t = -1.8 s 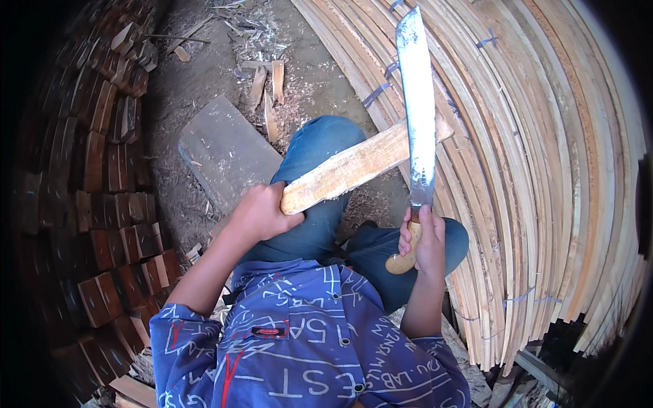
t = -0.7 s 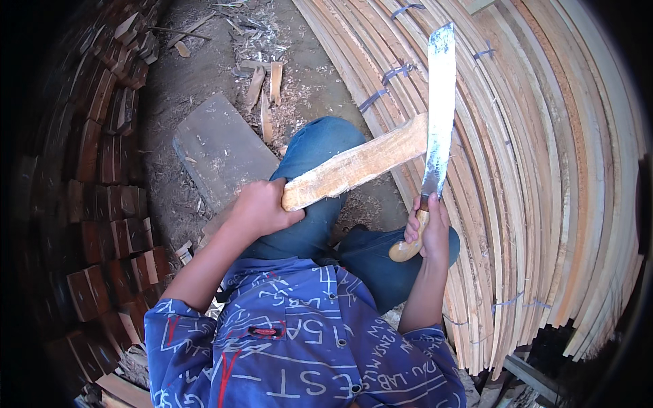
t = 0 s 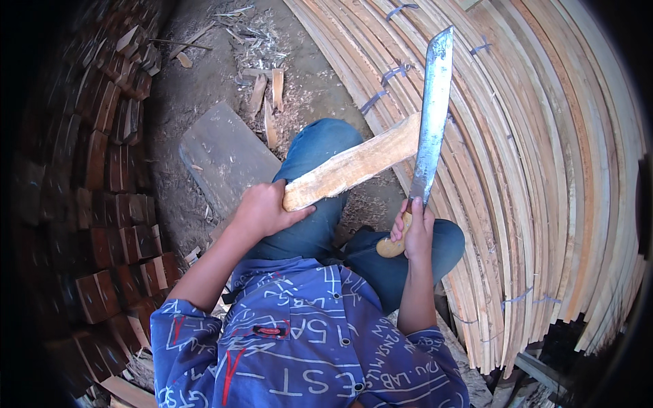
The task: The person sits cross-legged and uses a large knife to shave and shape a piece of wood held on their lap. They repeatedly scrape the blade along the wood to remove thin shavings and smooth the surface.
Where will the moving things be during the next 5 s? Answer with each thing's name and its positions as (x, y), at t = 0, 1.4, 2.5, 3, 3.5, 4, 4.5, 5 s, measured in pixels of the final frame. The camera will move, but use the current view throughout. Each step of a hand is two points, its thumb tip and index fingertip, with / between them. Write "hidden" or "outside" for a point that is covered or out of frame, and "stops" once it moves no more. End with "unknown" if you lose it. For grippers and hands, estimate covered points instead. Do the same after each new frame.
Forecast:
large knife with wooden handle: (430, 143) (427, 128) (434, 124) (443, 130) (439, 127) (432, 134) (393, 145) (322, 149)
right hand: (420, 196)/(402, 209) (432, 181)/(415, 201) (432, 174)/(417, 194) (439, 180)/(419, 198) (435, 179)/(418, 197) (427, 186)/(411, 204) (393, 205)/(384, 222) (362, 205)/(374, 199)

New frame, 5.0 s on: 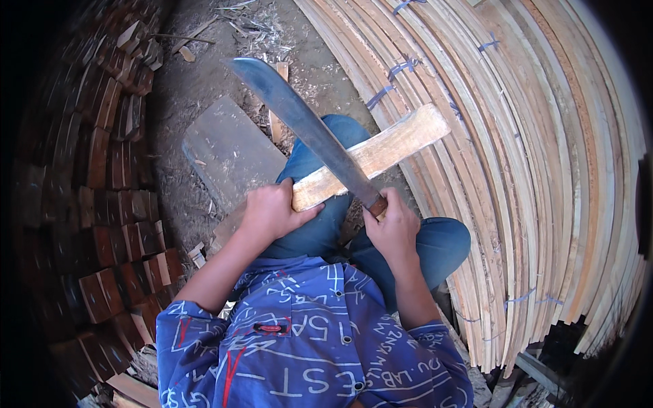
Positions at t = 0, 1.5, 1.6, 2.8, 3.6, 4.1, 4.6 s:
large knife with wooden handle: (326, 147) (458, 121) (488, 125) (340, 155) (465, 150) (478, 142) (453, 116)
flat pale piece of wood: (371, 157) (367, 152) (366, 148) (372, 152) (372, 153) (300, 162) (345, 177)
left hand: (318, 208)/(284, 196) (313, 208)/(282, 198) (314, 208)/(284, 197) (320, 205)/(298, 192) (316, 205)/(299, 191) (282, 225)/(262, 208) (292, 238)/(273, 225)
right hand: (368, 204)/(380, 198) (460, 191)/(463, 198) (463, 189)/(466, 199) (394, 200)/(402, 195) (451, 187)/(450, 196) (462, 173)/(463, 181) (431, 188)/(432, 193)

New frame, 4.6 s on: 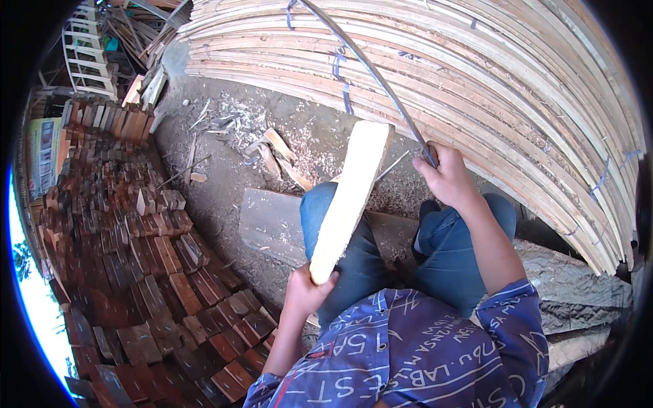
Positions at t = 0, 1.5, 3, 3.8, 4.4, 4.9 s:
large knife with wooden handle: (380, 82) (333, 180) (343, 181) (354, 157) (415, 84) (327, 190)
flat pale piece of wood: (350, 200) (336, 190) (337, 187) (328, 185) (309, 186) (334, 189)
left hand: (335, 276)/(321, 272) (339, 262)/(318, 262) (334, 259)/(316, 264) (329, 264)/(312, 266) (325, 262)/(310, 263) (335, 261)/(318, 258)
right hand: (415, 161)/(423, 161) (391, 176)/(393, 171) (400, 172)/(400, 171) (415, 158)/(416, 153) (437, 127)/(444, 133) (385, 192)/(386, 183)

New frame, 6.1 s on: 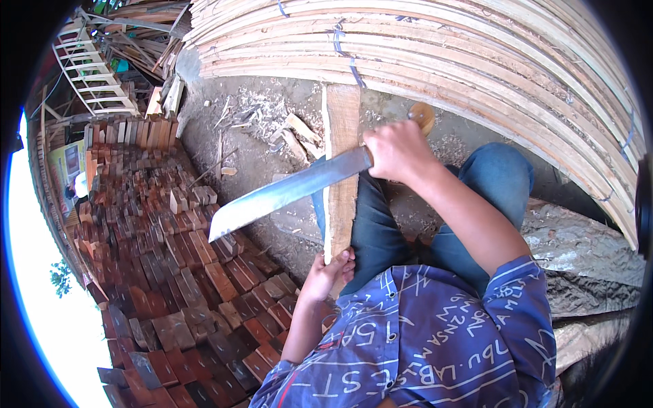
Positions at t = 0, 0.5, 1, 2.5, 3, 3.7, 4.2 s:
large knife with wooden handle: (322, 175) (324, 192) (326, 197) (328, 167) (328, 131) (326, 131) (333, 106)
flat pale piece of wood: (342, 175) (346, 170) (348, 169) (341, 164) (339, 162) (338, 157) (342, 154)
left hand: (349, 251)/(353, 255) (355, 249)/(358, 256) (357, 248)/(359, 252) (344, 251)/(324, 240) (343, 248)/(324, 236) (345, 244)/(325, 231) (347, 240)/(325, 229)
right hand: (380, 156)/(381, 147) (379, 153)/(379, 152) (383, 156)/(381, 153) (389, 157)/(392, 148) (395, 138)/(401, 128) (401, 140)/(403, 131) (407, 125)/(413, 120)

